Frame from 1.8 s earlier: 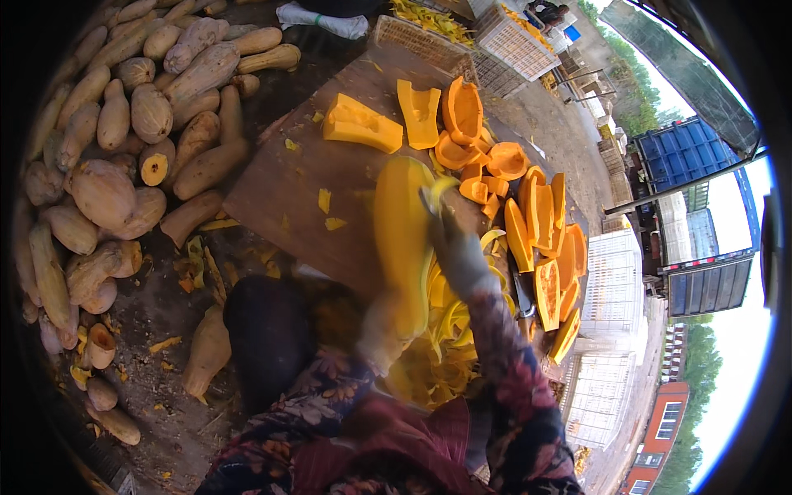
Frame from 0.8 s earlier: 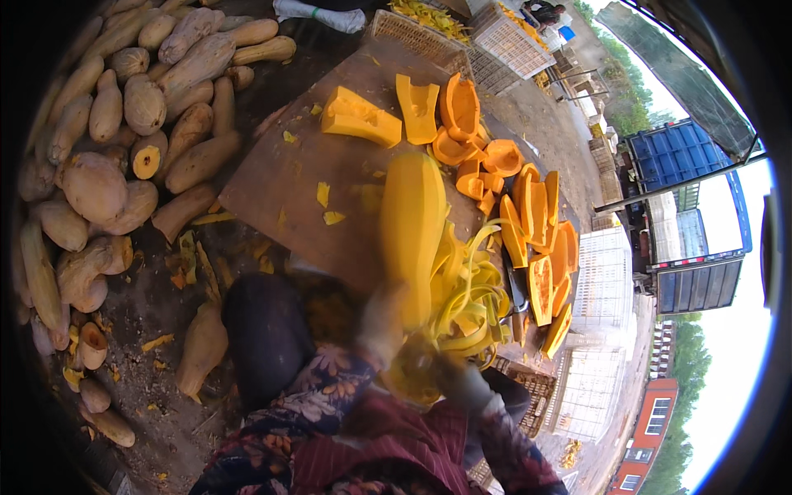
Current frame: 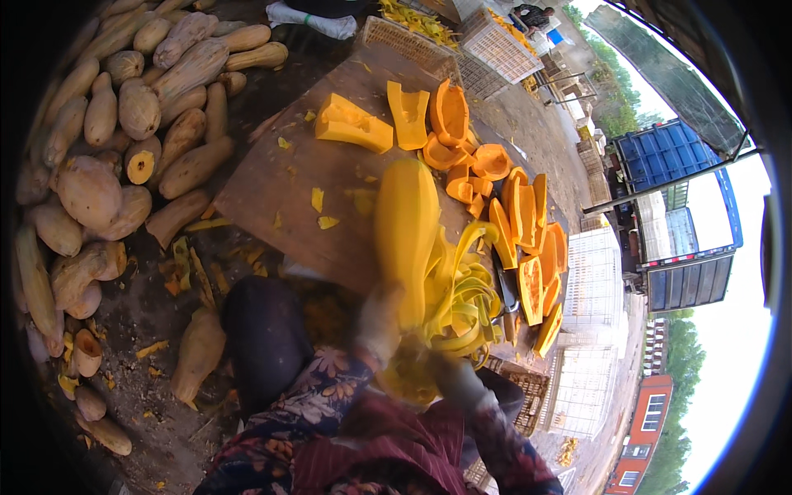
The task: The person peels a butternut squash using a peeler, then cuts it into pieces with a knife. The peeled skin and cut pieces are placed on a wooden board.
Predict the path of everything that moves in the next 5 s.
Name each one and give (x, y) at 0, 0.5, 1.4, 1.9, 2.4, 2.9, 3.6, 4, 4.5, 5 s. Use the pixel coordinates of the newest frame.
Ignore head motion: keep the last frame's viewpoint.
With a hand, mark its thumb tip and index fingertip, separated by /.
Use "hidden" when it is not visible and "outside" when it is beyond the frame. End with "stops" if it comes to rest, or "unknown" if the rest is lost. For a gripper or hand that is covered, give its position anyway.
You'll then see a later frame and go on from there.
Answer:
long yellow peeled butternut squash: (407, 239) (408, 242) (401, 239) (408, 232) (382, 232) (384, 233) (391, 231) (392, 228) (396, 231) (398, 228)
metal vegetable peeler: (421, 348) (416, 165) (416, 215) (430, 355) (441, 262) (411, 201) (418, 159) (414, 278) (422, 161) (420, 306)
left hand: (397, 289)/(404, 287) (401, 285)/(402, 278) (387, 285)/(398, 280) (421, 292)/(399, 265) (373, 283)/(386, 279) (387, 291)/(391, 281) (383, 284)/(391, 278) (400, 300)/(390, 282) (389, 282)/(391, 271) (389, 279)/(393, 272)
right hand: (416, 370)/(418, 351) (425, 171)/(433, 170) (411, 251)/(431, 232) (427, 380)/(432, 361) (441, 284)/(447, 266) (409, 227)/(416, 211) (427, 187)/(433, 189) (408, 314)/(409, 292) (426, 190)/(435, 178) (419, 338)/(415, 320)

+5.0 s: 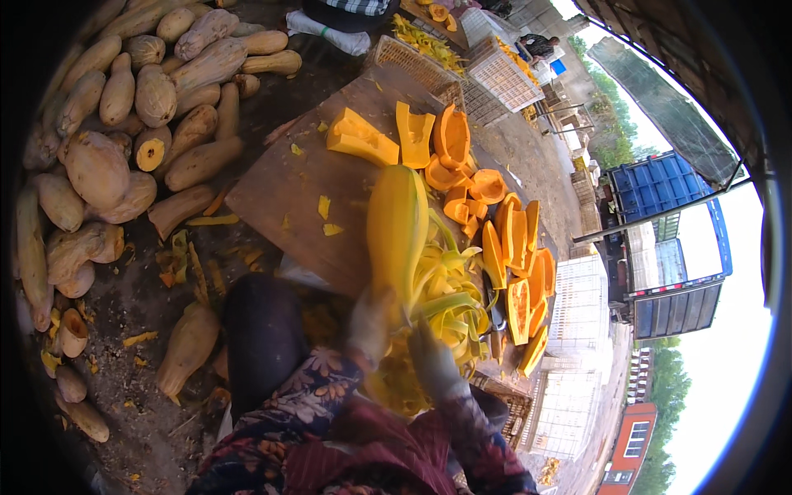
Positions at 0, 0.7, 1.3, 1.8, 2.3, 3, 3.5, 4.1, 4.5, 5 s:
long yellow peeled butternut squash: (397, 241) (401, 244) (396, 245) (400, 244) (396, 245) (400, 243) (399, 247) (401, 236) (379, 240) (374, 245)
metal vegetable peeler: (412, 318) (432, 264) (419, 200) (441, 279) (395, 359) (421, 254) (422, 190) (439, 264) (446, 254) (390, 191)
left hand: (385, 290)/(389, 283) (395, 290)/(395, 284) (392, 287)/(392, 281) (391, 291)/(389, 283) (387, 293)/(384, 282) (395, 290)/(392, 283) (394, 290)/(392, 283) (403, 297)/(385, 275) (380, 298)/(382, 288) (370, 294)/(375, 288)
right hand: (409, 348)/(406, 332) (420, 289)/(427, 272) (420, 227)/(431, 217) (434, 305)/(435, 289) (402, 371)/(404, 346) (419, 281)/(422, 267) (427, 214)/(437, 204) (439, 286)/(443, 271) (442, 269)/(446, 254) (390, 220)/(397, 204)

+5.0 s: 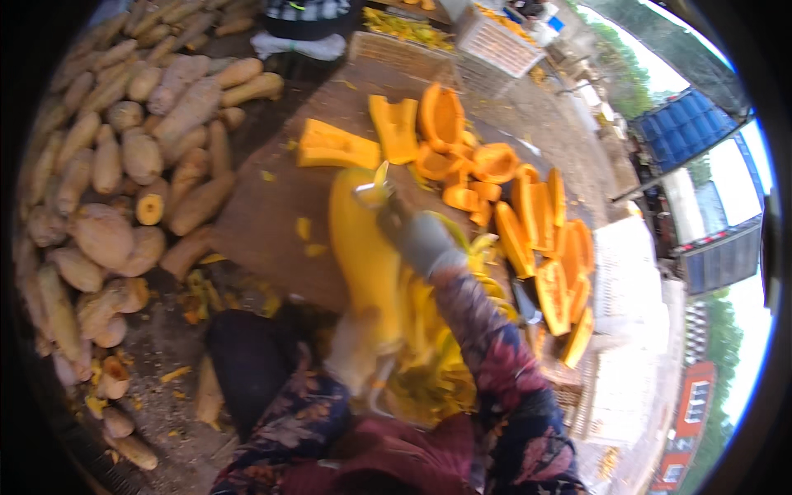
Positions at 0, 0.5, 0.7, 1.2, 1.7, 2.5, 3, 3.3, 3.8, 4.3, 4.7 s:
long yellow peeled butternut squash: (368, 256) (369, 254) (368, 252) (370, 251) (367, 251) (367, 252) (370, 254) (378, 251) (380, 254) (386, 249) (375, 253)
metal vegetable peeler: (374, 194) (398, 221) (373, 176) (432, 298) (394, 295) (396, 337) (374, 181) (416, 346) (368, 173) (414, 396) (429, 262)
left hand: (368, 310)/(378, 300) (370, 312)/(378, 301) (372, 310)/(377, 299) (371, 307)/(377, 296) (366, 308)/(379, 300) (353, 302)/(371, 293) (366, 299)/(381, 294) (369, 298)/(385, 292) (374, 299)/(388, 293) (380, 301)/(390, 292) (385, 310)/(380, 292)
right hand: (379, 227)/(386, 206) (413, 246)/(417, 226) (381, 195)/(386, 184) (423, 310)/(428, 284) (403, 315)/(411, 288) (403, 351)/(410, 325) (383, 204)/(398, 187) (413, 368)/(419, 337) (370, 191)/(389, 181) (418, 405)/(423, 379) (419, 301)/(437, 272)

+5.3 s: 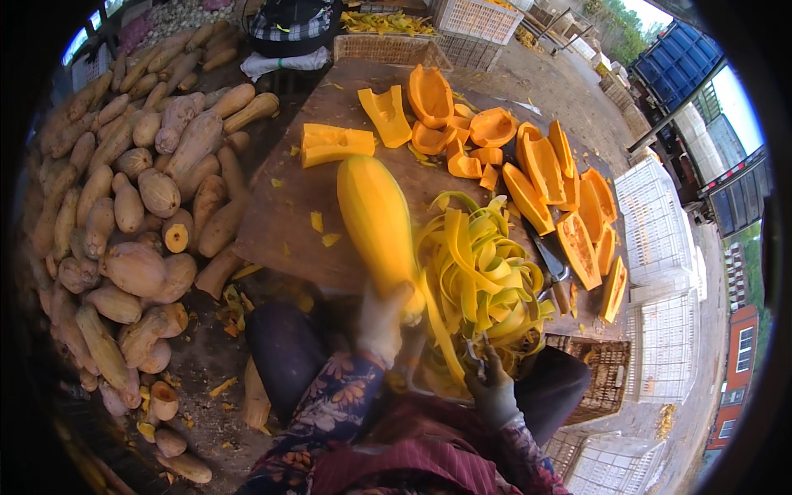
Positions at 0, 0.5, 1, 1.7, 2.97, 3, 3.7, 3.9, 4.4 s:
long yellow peeled butternut squash: (380, 231) (409, 247) (415, 244) (414, 247) (414, 243) stops
metal vegetable peeler: (478, 353) (421, 181) (441, 308) (441, 248) (433, 205) (423, 181) (461, 262) (433, 170) (424, 376)
left hand: (409, 285)/(397, 268) (399, 301)/(416, 295) (408, 300)/(421, 291) (411, 302)/(421, 289) (414, 292)/(428, 287) (411, 291)/(424, 286) (414, 291)/(424, 284) (415, 301)/(420, 286) (403, 297)/(422, 291)
right hand: (464, 372)/(484, 340) (429, 204)/(441, 183) (447, 327)/(443, 302) (445, 287)/(443, 267) (446, 231)/(457, 208) (438, 215)/(451, 193) (459, 294)/(466, 270) (438, 192)/(446, 182) (445, 389)/(442, 362)

